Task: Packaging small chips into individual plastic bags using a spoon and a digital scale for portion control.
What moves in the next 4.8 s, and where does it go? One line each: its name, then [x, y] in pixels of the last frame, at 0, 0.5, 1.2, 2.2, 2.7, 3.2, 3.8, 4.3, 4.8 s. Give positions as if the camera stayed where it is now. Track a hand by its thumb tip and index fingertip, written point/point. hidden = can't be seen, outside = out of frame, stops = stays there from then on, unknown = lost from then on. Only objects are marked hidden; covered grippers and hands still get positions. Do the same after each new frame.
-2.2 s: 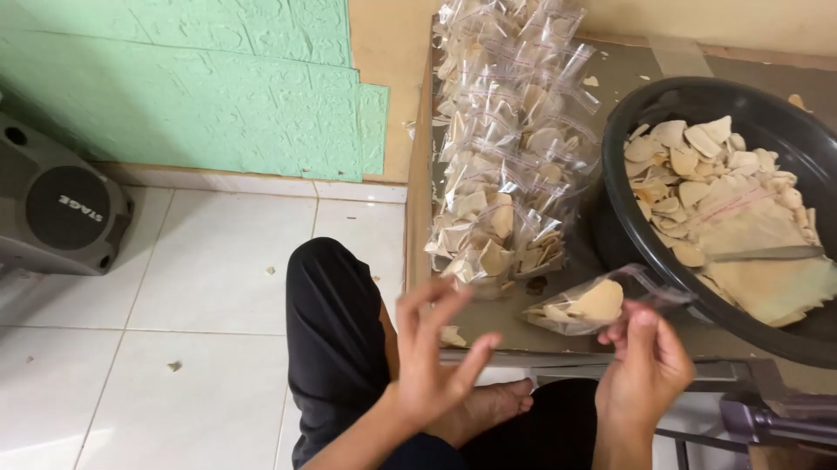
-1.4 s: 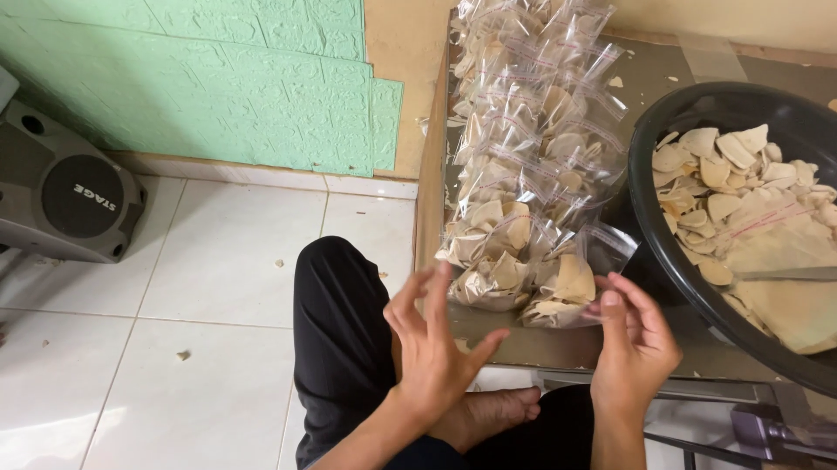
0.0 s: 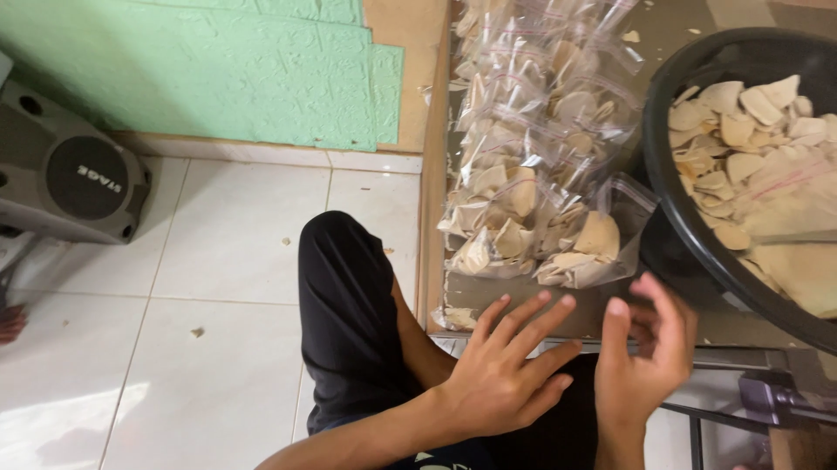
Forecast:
clear zip bag: hidden [791, 194] [773, 178] outside outside outside outside outside outside
left hand: [569, 373]/[576, 346] [539, 380]/[587, 385] outside outside outside outside outside outside outside
right hand: [621, 300]/[645, 278] [816, 216]/[803, 203] [789, 185]/[787, 224] outside outside outside outside outside outside

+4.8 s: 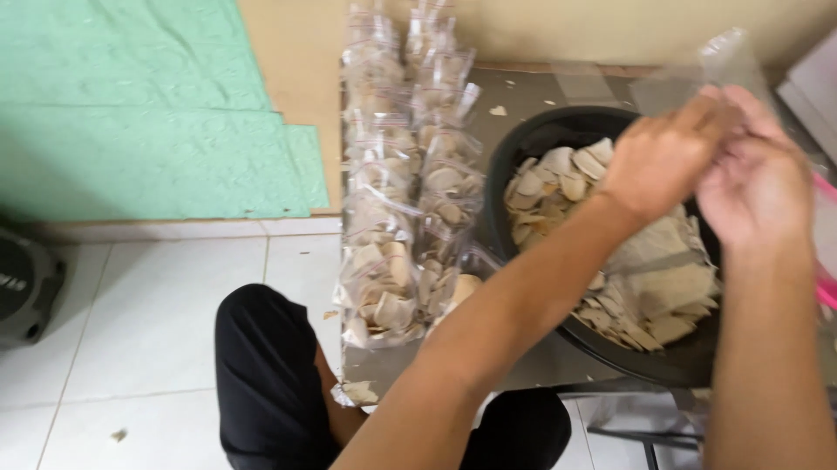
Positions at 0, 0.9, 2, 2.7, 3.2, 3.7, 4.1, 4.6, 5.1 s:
clear zip bag: [704, 76] [717, 115] [672, 117] [663, 114] [663, 118] [674, 116] [664, 115] [661, 121] [672, 115]
metal spoon: [643, 266] [643, 266] [643, 266] [629, 267] [717, 278] [694, 248] [693, 253] [735, 265] [741, 222]
left hand: [714, 143]/[732, 119] [715, 88]/[644, 77] [678, 73]/[672, 54] [638, 60]/[626, 53] [643, 64]/[632, 62] [654, 64]/[642, 58] [649, 66]/[639, 59] [639, 70]/[629, 63] [645, 66]/[637, 70]
right hand: [724, 142]/[727, 93] [776, 120]/[770, 83] [725, 147]/[708, 137] [654, 278]/[639, 277] [586, 245]/[638, 292] [603, 247]/[614, 252] [573, 223]/[592, 258] [579, 235]/[640, 280] [755, 213]/[808, 295]

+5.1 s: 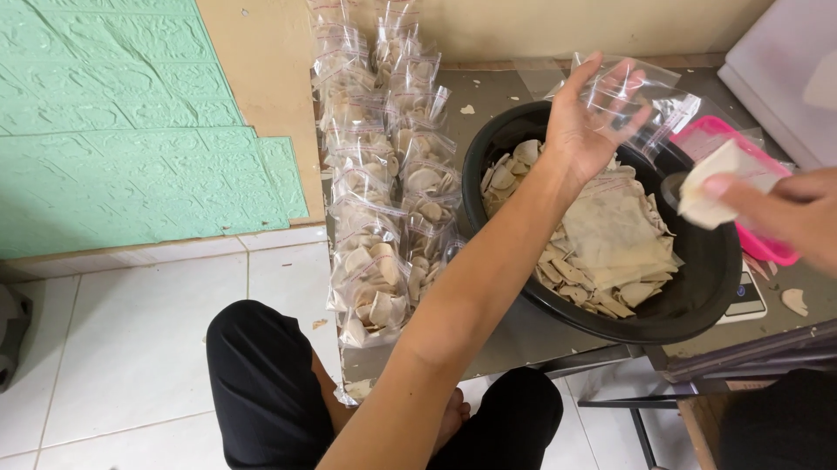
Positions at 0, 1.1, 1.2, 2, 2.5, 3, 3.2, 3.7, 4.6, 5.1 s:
clear zip bag: [630, 101] [623, 108] [621, 106] [596, 85] [604, 86] [581, 84] [580, 84] [557, 87] [574, 93] [582, 104]
metal spoon: [700, 193] [687, 115] [704, 106] [686, 133] [672, 148] [688, 167] [698, 178] [630, 158] [643, 122] [642, 118]
left hand: [602, 56]/[595, 60] [592, 70]/[632, 73] [592, 69]/[602, 75] [551, 55]/[565, 56] [563, 55]/[567, 60] [541, 58]/[553, 54] [541, 57]/[550, 54] [521, 65]/[533, 60] [543, 67]/[556, 65] [565, 86]/[565, 97]
right hand: [711, 184]/[762, 253] [704, 120]/[739, 144] [731, 119]/[731, 112] [608, 139]/[605, 152] [569, 161]/[582, 178] [551, 191]/[611, 196] [554, 190]/[603, 211] [594, 144]/[628, 189] [618, 103]/[634, 160] [607, 108]/[660, 154]

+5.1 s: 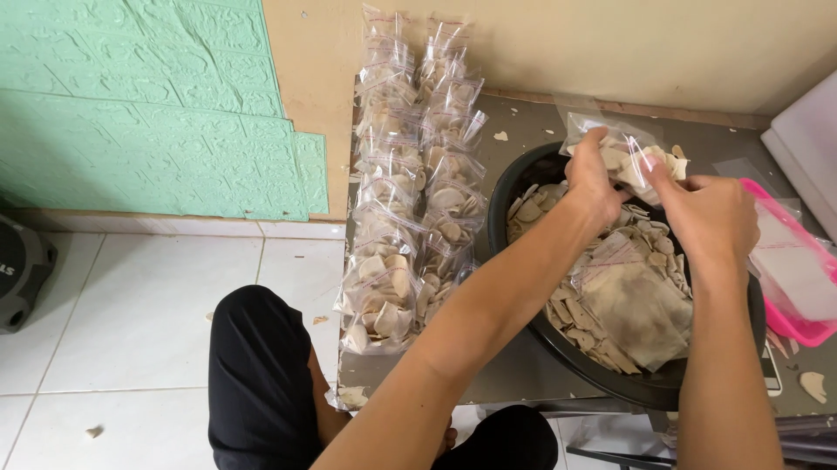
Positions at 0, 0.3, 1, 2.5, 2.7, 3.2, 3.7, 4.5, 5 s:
clear zip bag: [620, 153] [622, 151] [604, 136] [617, 137] [615, 137] [610, 135] [618, 137] stops
metal spoon: [680, 178] [664, 150] [688, 149] [633, 217] [631, 220] [665, 220] [711, 180] [660, 209] [636, 221]
left hand: [605, 132]/[604, 142] [597, 124]/[624, 127] [570, 112]/[599, 106] [587, 117]/[602, 116] [585, 117]/[608, 114] [579, 115]/[594, 113] [599, 117]/[612, 118] [578, 114]/[617, 108] [581, 117]/[615, 112]
right hand: [645, 161]/[693, 216] [667, 162]/[669, 160] [717, 168]/[709, 156] [588, 230]/[628, 223] [585, 238]/[631, 252] [616, 206]/[669, 252] [671, 161]/[709, 175] [672, 211]/[661, 210] [589, 234]/[618, 239]

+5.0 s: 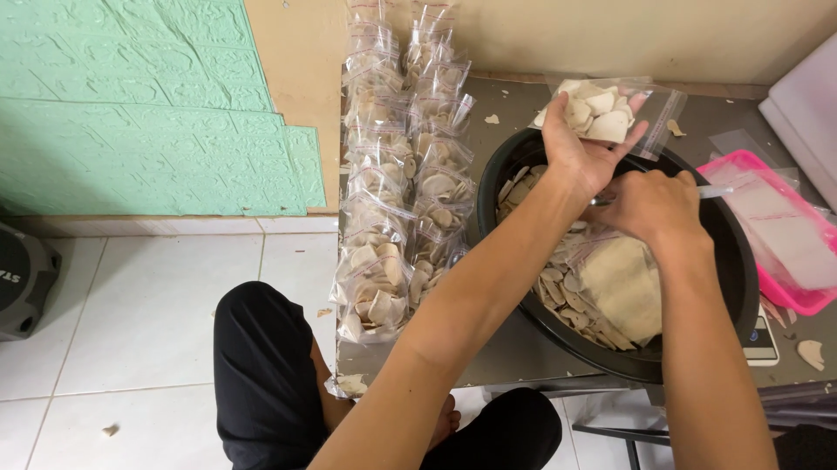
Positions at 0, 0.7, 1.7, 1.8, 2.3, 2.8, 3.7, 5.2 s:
clear zip bag: [605, 115] [589, 116] [603, 110] [610, 104] [629, 98] [660, 109] [663, 93] outside
metal spoon: [621, 200] [731, 142] [704, 150] [641, 193] [662, 237] stops
left hand: [565, 96]/[599, 89] [569, 94]/[581, 97] [549, 102]/[584, 92] [545, 106]/[587, 87] [582, 87]/[634, 82] [612, 106]/[621, 111] [637, 110]/[634, 104] [694, 131]/[692, 120]
right hand: [577, 215]/[608, 218] [706, 122]/[718, 170] [704, 165]/[705, 164] [651, 200]/[645, 211] [679, 112]/[662, 107] [749, 95]/[754, 79] [696, 102]/[679, 118] outside

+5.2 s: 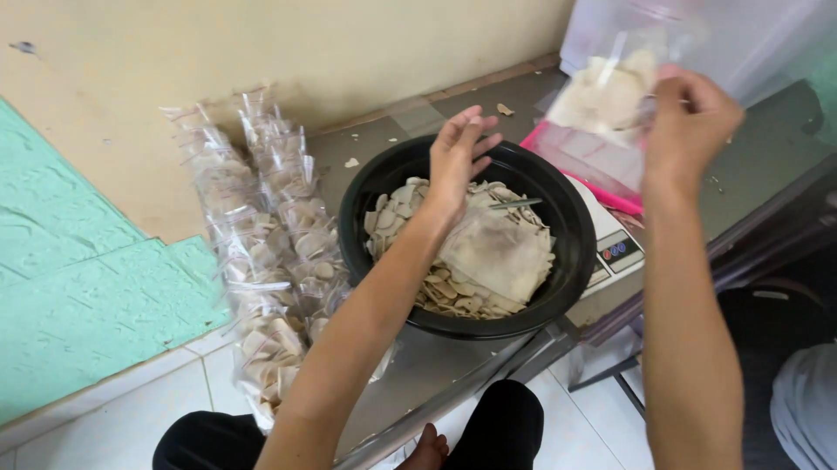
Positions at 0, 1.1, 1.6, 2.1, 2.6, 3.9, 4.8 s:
clear zip bag: [612, 91] [590, 190] stops
metal spoon: [513, 204] [513, 204] [513, 204] [513, 204] [462, 218] [449, 196] [651, 168]
round tan chip: hidden [411, 233] [411, 233] [411, 233] [411, 233] [425, 212] [630, 166]
left hand: [477, 118]/[479, 109] [510, 167]/[519, 164] [510, 152]/[523, 150] [438, 232]/[458, 212] outside/[447, 415] [376, 450]/[400, 432] unknown
right hand: [670, 80]/[655, 71] [646, 337]/[637, 329] [675, 338]/[662, 324] [619, 179]/[603, 172] [485, 224]/[479, 220] [411, 222]/[459, 219] [623, 162]/[675, 183]

